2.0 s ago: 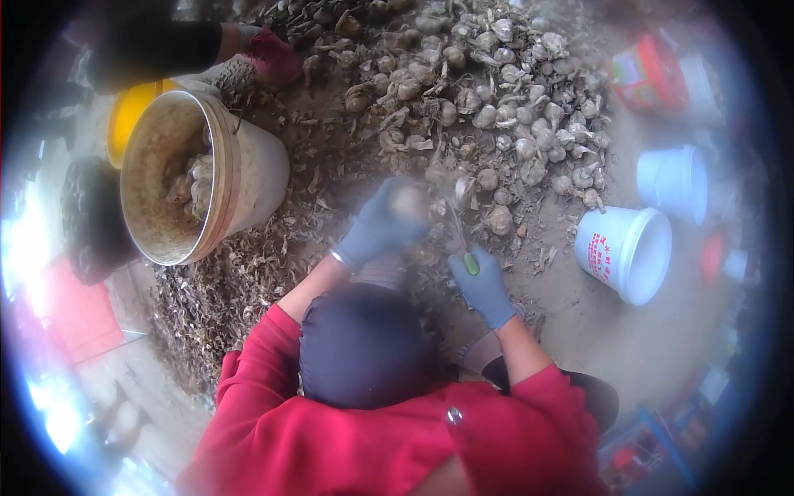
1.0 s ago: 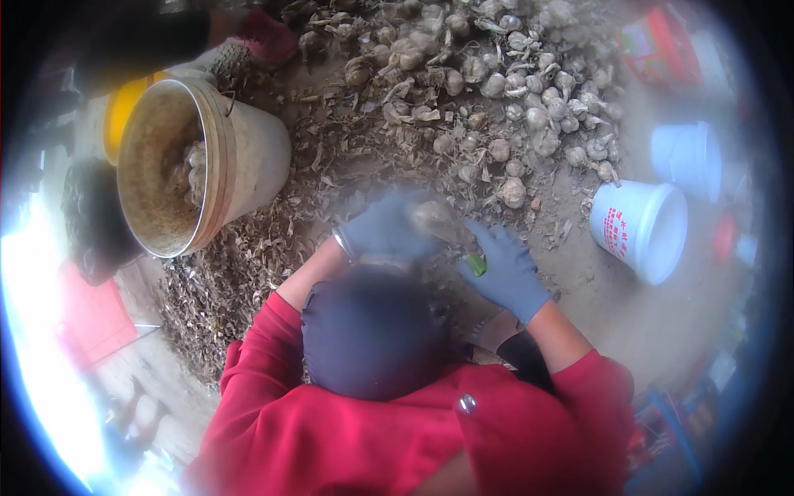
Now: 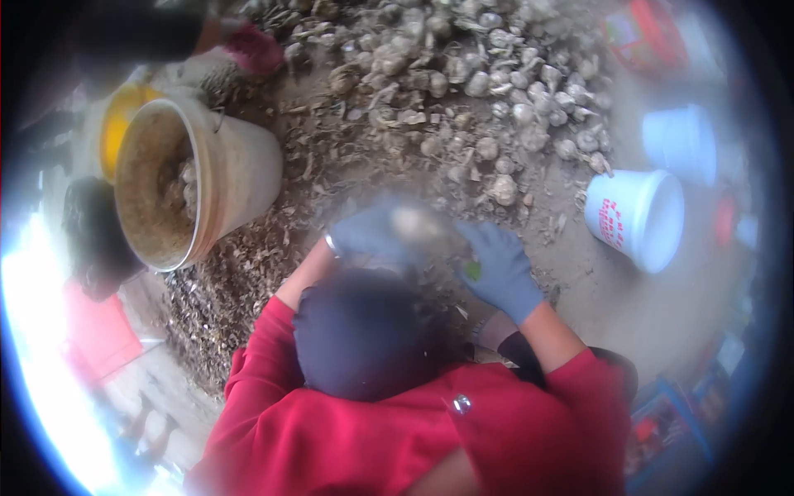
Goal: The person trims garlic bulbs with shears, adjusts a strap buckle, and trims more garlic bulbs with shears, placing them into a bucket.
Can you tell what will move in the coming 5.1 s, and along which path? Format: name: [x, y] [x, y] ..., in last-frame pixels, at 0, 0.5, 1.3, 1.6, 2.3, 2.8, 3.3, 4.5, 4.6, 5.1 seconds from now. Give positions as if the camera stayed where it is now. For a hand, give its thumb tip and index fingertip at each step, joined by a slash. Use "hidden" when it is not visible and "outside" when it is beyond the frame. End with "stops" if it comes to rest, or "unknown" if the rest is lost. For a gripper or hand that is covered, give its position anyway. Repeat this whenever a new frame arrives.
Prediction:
green-handled shears: [463, 257] [508, 249] [496, 233] [472, 244] [484, 229] [472, 223] [503, 213] [477, 207] [463, 221] [452, 240]
garlic bulb: [413, 223] [161, 176] hidden hidden hidden hidden hidden hidden hidden hidden
garlic bulb: [504, 190] [504, 190] [416, 190] [425, 218] [393, 183] [369, 173] [239, 167] [160, 162] stops
garlic bulb: [432, 146] [432, 146] [432, 146] [432, 146] [432, 146] [432, 146] [432, 146] [397, 171] [408, 175] [404, 203]
left hand: [420, 269]/[451, 225] [208, 190]/[256, 124] [424, 222]/[422, 165] [424, 252]/[433, 196] [407, 221]/[415, 162] [379, 198]/[399, 162] [247, 195]/[260, 147] [398, 172]/[409, 162] [387, 169]/[409, 168] [401, 218]/[426, 196]
right hand: [461, 252]/[465, 221] [493, 256]/[499, 259] [488, 251]/[500, 218] [473, 254]/[468, 208] [465, 256]/[471, 229] [452, 240]/[454, 234] [480, 227]/[479, 220] [456, 227]/[465, 207] [449, 235]/[463, 202] [450, 251]/[453, 206]

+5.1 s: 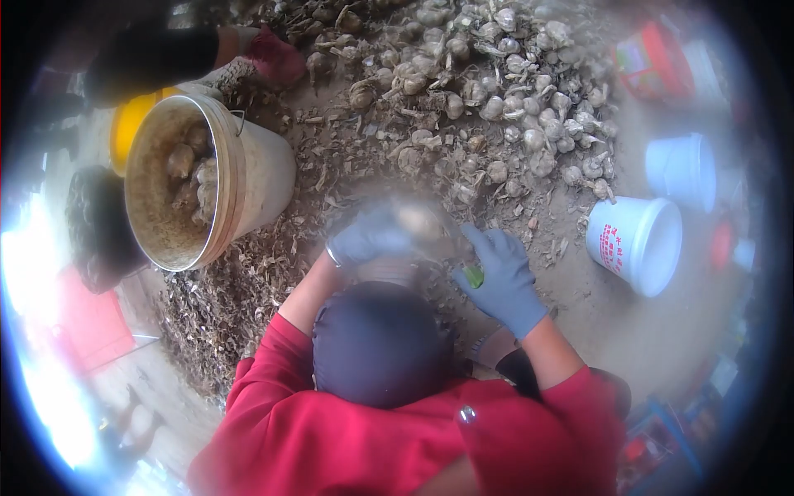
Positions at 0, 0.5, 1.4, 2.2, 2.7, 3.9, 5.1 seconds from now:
green-handled shears: [464, 260] [456, 268] [451, 231] [469, 236] [461, 254] [469, 245] [477, 214]
garlic bulb: [419, 222] [419, 215] [247, 179] hidden hidden hidden hidden
garlic bulb: [409, 160] [409, 160] [409, 160] [396, 188] [415, 220] [412, 211] [187, 178]
left hand: [422, 238]/[443, 217] [422, 229]/[441, 225] [235, 203]/[262, 149] [397, 195]/[404, 176] [416, 235]/[414, 190] [423, 224]/[422, 193] [395, 194]/[403, 187]
right hand: [461, 271]/[467, 227] [456, 275]/[467, 234] [450, 249]/[461, 225] [455, 253]/[454, 244] [467, 262]/[466, 220] [454, 262]/[463, 238] [471, 225]/[478, 225]

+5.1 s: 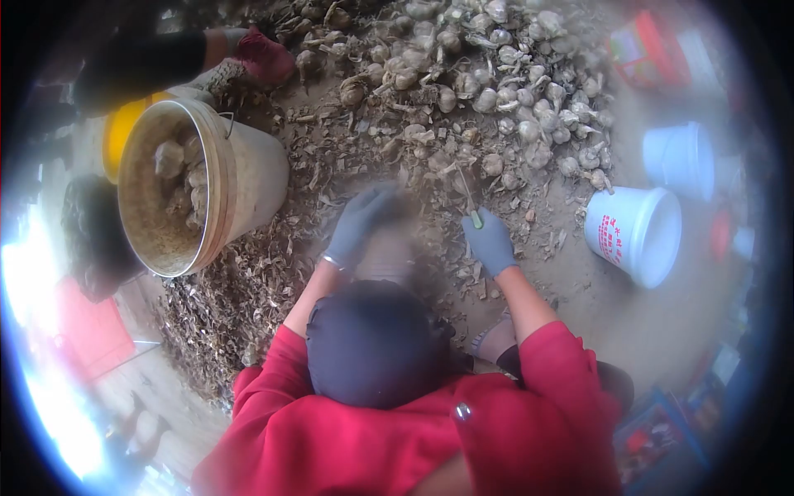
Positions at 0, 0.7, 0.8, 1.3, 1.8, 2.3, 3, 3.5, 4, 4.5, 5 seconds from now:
green-handled shears: [473, 208] [483, 256] [476, 250] [464, 252] [473, 247] [459, 260] [463, 269] [470, 246] [490, 227] [483, 248] [480, 242]
garlic bulb: [463, 182] [463, 182] [463, 182] [423, 203] [410, 207] [420, 235] [417, 235] [405, 225] [159, 189] hidden hidden
garlic bulb: [493, 164] [493, 164] [493, 164] [493, 164] [493, 164] [493, 164] [493, 164] [493, 164] [493, 164] [440, 191] [411, 200]
left hand: [388, 190]/[396, 183] [372, 190]/[375, 184] [381, 193]/[385, 188] [425, 203]/[428, 187] [415, 229]/[415, 179] [421, 262]/[432, 211] [409, 267]/[442, 217] [396, 245]/[418, 201] [308, 183]/[342, 150] [443, 216]/[437, 169] [422, 224]/[427, 174]
right hand: [467, 220]/[474, 219] [472, 253]/[468, 260] [469, 237]/[461, 244] [455, 262]/[462, 248] [458, 261]/[466, 241] [463, 264]/[459, 225] [469, 279]/[465, 243] [465, 255]/[472, 244] [481, 209]/[480, 215] [484, 254]/[488, 226] [469, 259]/[480, 229]

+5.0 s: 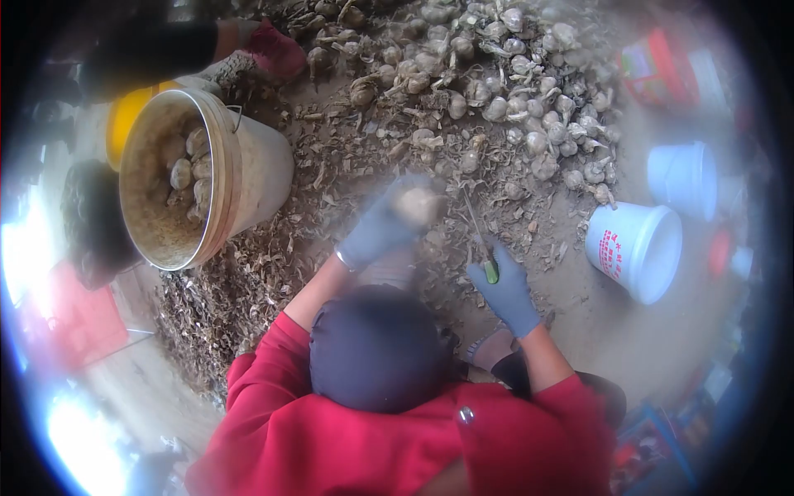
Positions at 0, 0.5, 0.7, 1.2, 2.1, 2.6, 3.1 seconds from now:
green-handled shears: [484, 252] [464, 264] [461, 261] [474, 250] [461, 256] [479, 248] [492, 226]
garlic bulb: [417, 206] [416, 208] [422, 213] [414, 220] [421, 221] [424, 230] [220, 179]
left hand: [428, 231]/[435, 181] [426, 219]/[422, 176] [429, 224]/[430, 185] [420, 218]/[427, 197] [416, 228]/[411, 201] [409, 196]/[439, 222] [215, 191]/[260, 148]
right hand: [472, 268]/[484, 239] [453, 287]/[462, 258] [450, 279]/[461, 249] [458, 267]/[463, 247] [468, 262]/[467, 220] [479, 261]/[480, 229] [480, 240]/[489, 239]

